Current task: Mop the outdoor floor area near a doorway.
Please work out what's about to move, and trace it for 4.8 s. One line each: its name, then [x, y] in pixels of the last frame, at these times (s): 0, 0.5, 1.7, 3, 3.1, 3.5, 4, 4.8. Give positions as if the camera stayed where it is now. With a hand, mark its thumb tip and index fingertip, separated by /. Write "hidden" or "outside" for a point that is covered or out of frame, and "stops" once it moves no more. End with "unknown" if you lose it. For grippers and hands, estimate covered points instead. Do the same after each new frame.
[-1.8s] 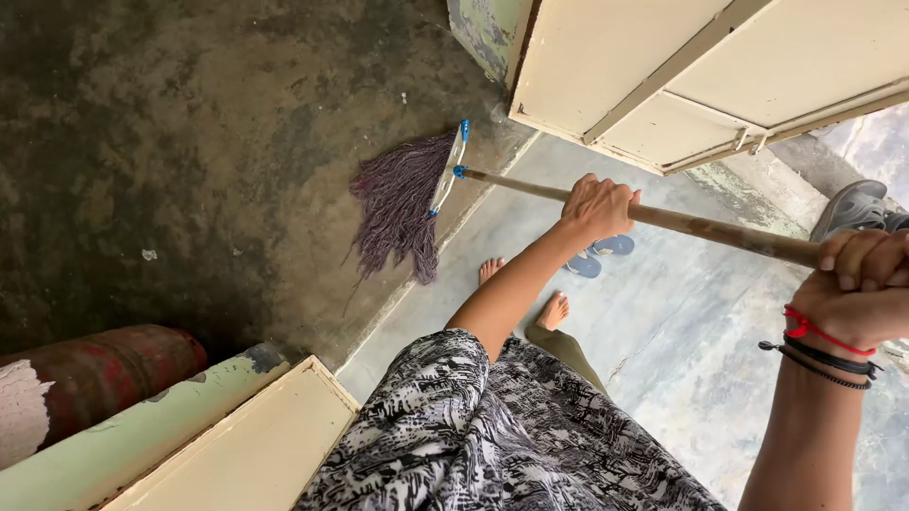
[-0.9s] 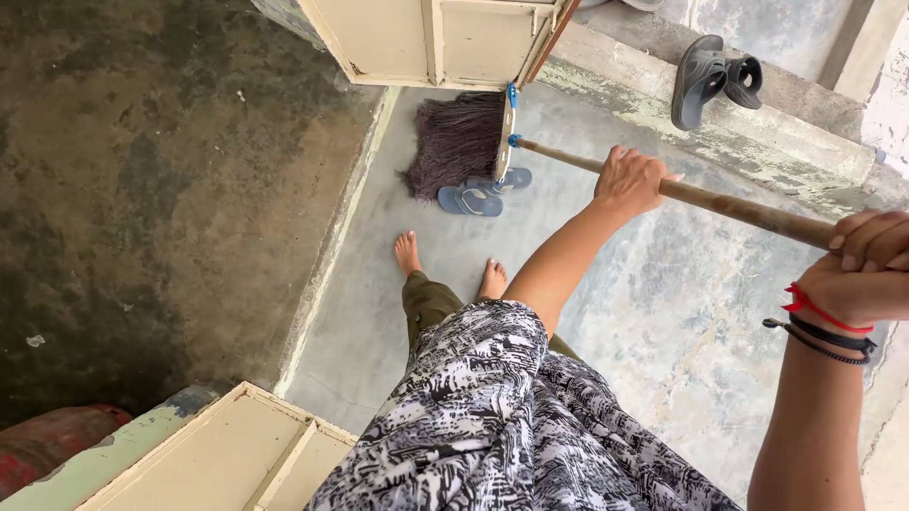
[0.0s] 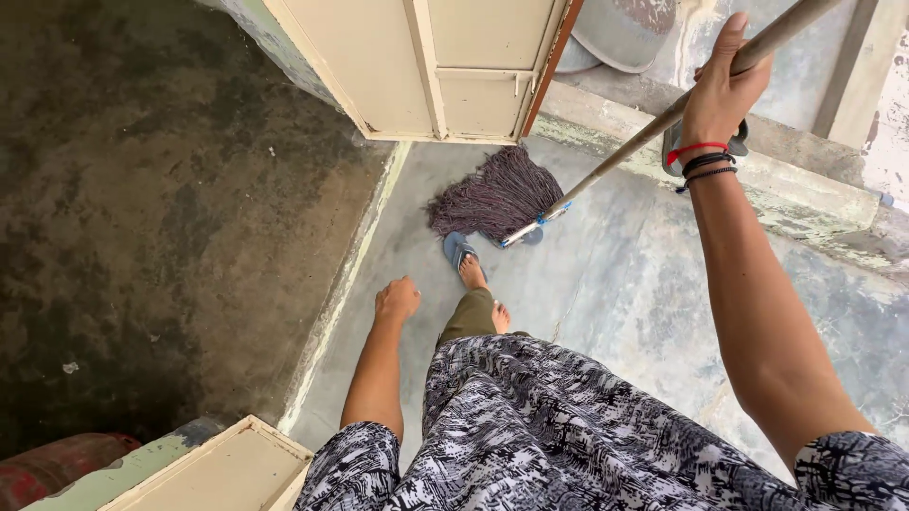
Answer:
string mop with wooden handle: [589, 180] [560, 156] [493, 101] [508, 112] [503, 111] [506, 117] [507, 115] [544, 101]
left hand: [417, 291]/[409, 287] [429, 253]/[426, 249] [378, 305]/[374, 303] [418, 388]/[415, 386] [411, 390]/[409, 387] [418, 380]/[414, 377] [426, 383]/[421, 379] [468, 348]/[464, 345]
right hand: [745, 20]/[729, 52] outside outside outside outside outside outside outside

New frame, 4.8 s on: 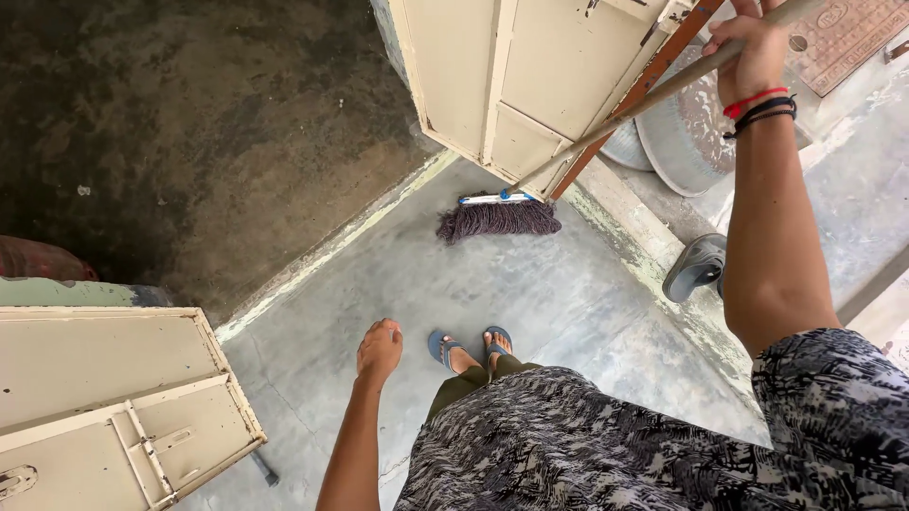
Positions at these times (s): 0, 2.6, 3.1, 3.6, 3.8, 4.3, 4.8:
string mop with wooden handle: [561, 156] [553, 273] [460, 299] [354, 305] [295, 305] [305, 304] [343, 289]
cream and brown metal door leaf with handle and bolt: [547, 64] hidden hidden [351, 119] [308, 112] [301, 50] [316, 66]
cream and brown metal door leaf with handwritten numbers: [99, 412] [99, 412] [99, 412] [99, 412] [99, 412] outside outside
right hand: [728, 34]/outside [786, 300]/[785, 297] [623, 258]/[617, 258] [382, 187]/[376, 181] [248, 148]/[250, 134] [92, 26]/outside [138, 0]/outside

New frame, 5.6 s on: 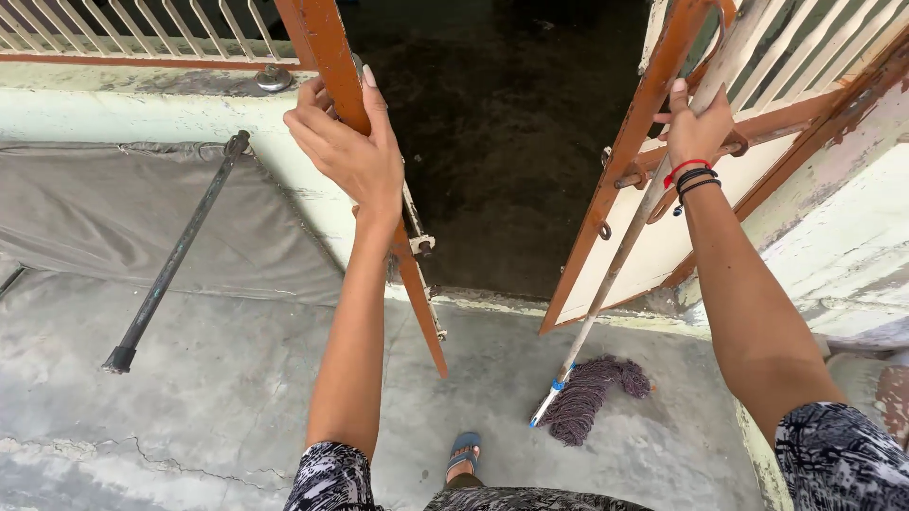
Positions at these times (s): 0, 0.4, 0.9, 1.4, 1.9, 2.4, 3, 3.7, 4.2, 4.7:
string mop with wooden handle: [587, 326] [595, 311] [583, 263] [577, 236] [593, 270] [588, 253] [591, 233] [648, 312] [687, 492] outside
cream and brown metal door leaf with handle and bolt: [696, 163] [713, 159] [697, 121] [686, 114] [681, 129] stops
cream and brown metal door leaf with handwritten numbers: [391, 213] [414, 151] [417, 100] [423, 98] [433, 96] [443, 89] [454, 82] [473, 65] stops
left hand: [370, 80]/[312, 79] [540, 25]/[515, 22] outside outside outside outside outside [608, 33]/[595, 5] [655, 417]/[650, 400] outside
right hand: [679, 79]/[689, 81] [670, 86]/[688, 92] [625, 55]/[651, 58] [632, 58]/[641, 62] [656, 162]/[656, 166] [630, 156]/[688, 126] [625, 147]/[633, 139] [751, 283]/[753, 281] outside outside

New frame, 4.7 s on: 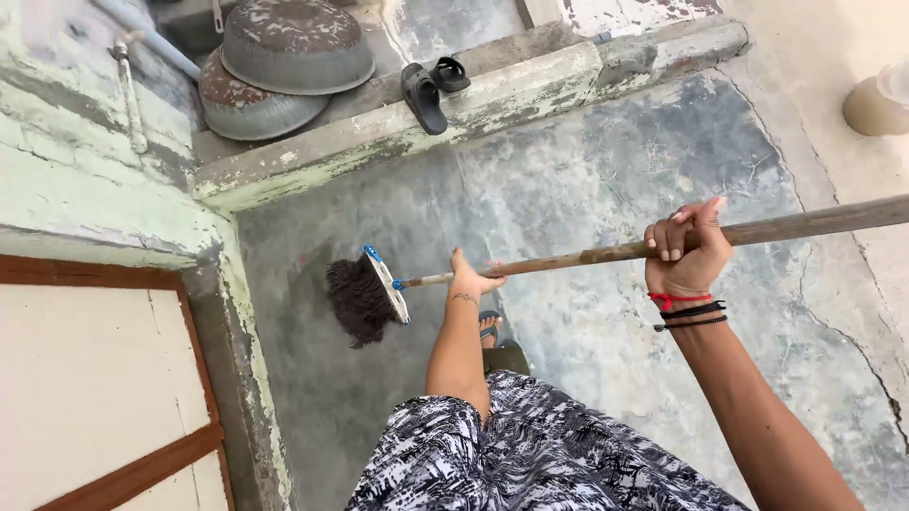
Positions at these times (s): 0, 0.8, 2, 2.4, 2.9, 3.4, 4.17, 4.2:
string mop with wooden handle: [476, 274] [627, 227] outside outside outside outside outside outside
left hand: [457, 248]/[485, 263] [641, 240]/[646, 243] outside outside outside outside outside outside
right hand: [724, 196]/[683, 218] outside outside outside outside outside outside outside

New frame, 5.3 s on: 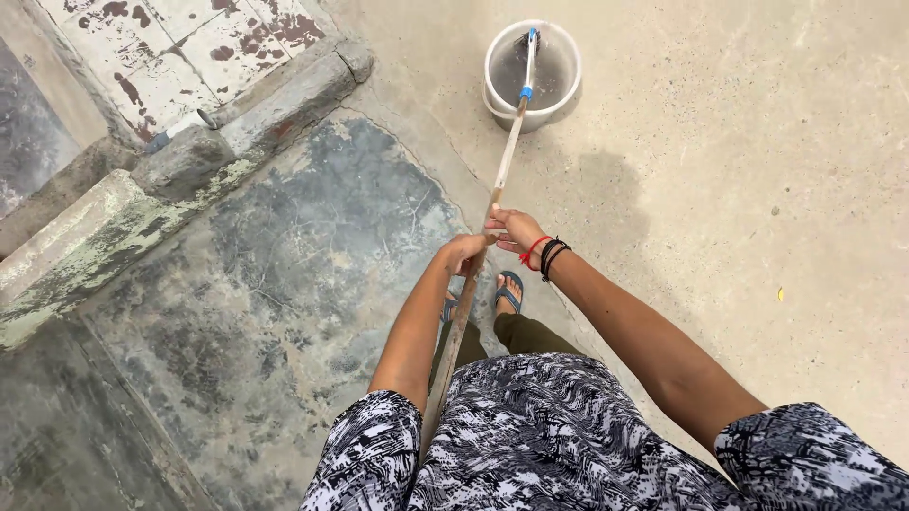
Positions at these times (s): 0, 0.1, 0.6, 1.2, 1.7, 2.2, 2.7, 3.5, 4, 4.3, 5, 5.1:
string mop with wooden handle: [504, 168] [506, 160] [468, 138] [479, 107] [466, 110] [463, 125] [441, 133] [427, 103] [436, 85] [447, 103] stops
left hand: [494, 237]/[486, 252] [495, 231]/[491, 250] [450, 197]/[437, 218] [451, 159]/[443, 175] [440, 144]/[423, 160] [430, 124]/[415, 143] [384, 164]/[369, 184] [403, 130]/[386, 150] [419, 99]/[401, 119] [426, 120]/[411, 138] [435, 129]/[421, 147] [437, 129]/[423, 148]
right hand: [495, 207]/[490, 217] [501, 202]/[496, 213] [483, 175]/[479, 184] [492, 143]/[496, 154] [477, 145]/[492, 144] [475, 119]/[488, 129] [478, 99]/[479, 111] [488, 98]/[488, 99] [532, 85]/[532, 86] [539, 73]/[537, 76] stops

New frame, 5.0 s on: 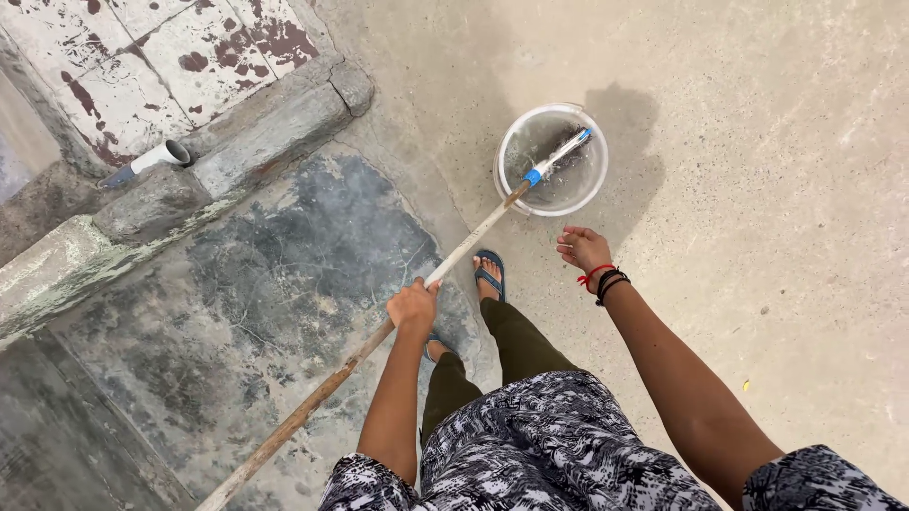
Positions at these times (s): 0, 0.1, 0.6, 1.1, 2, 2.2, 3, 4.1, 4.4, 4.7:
string mop with wooden handle: [462, 250] [463, 251] [463, 250] [465, 256] [466, 273] [467, 288] [439, 346] [437, 367] [418, 378] [349, 413]
left hand: [439, 281]/[422, 291] [441, 286]/[424, 295] [441, 283]/[424, 293] [441, 295]/[426, 305] [447, 316]/[427, 325] [445, 357]/[423, 359] [376, 441]/[365, 432] [379, 446]/[359, 450] [364, 457]/[345, 461] [306, 508]/outside
right hand: [568, 236]/[566, 230] [567, 236]/[566, 230] [557, 229]/[555, 224] [550, 224]/[548, 220] [518, 229]/[525, 228] [506, 215]/[506, 225] [485, 271]/[489, 270] [484, 296]/[490, 291] [468, 299]/[473, 294] [386, 322]/[394, 318]

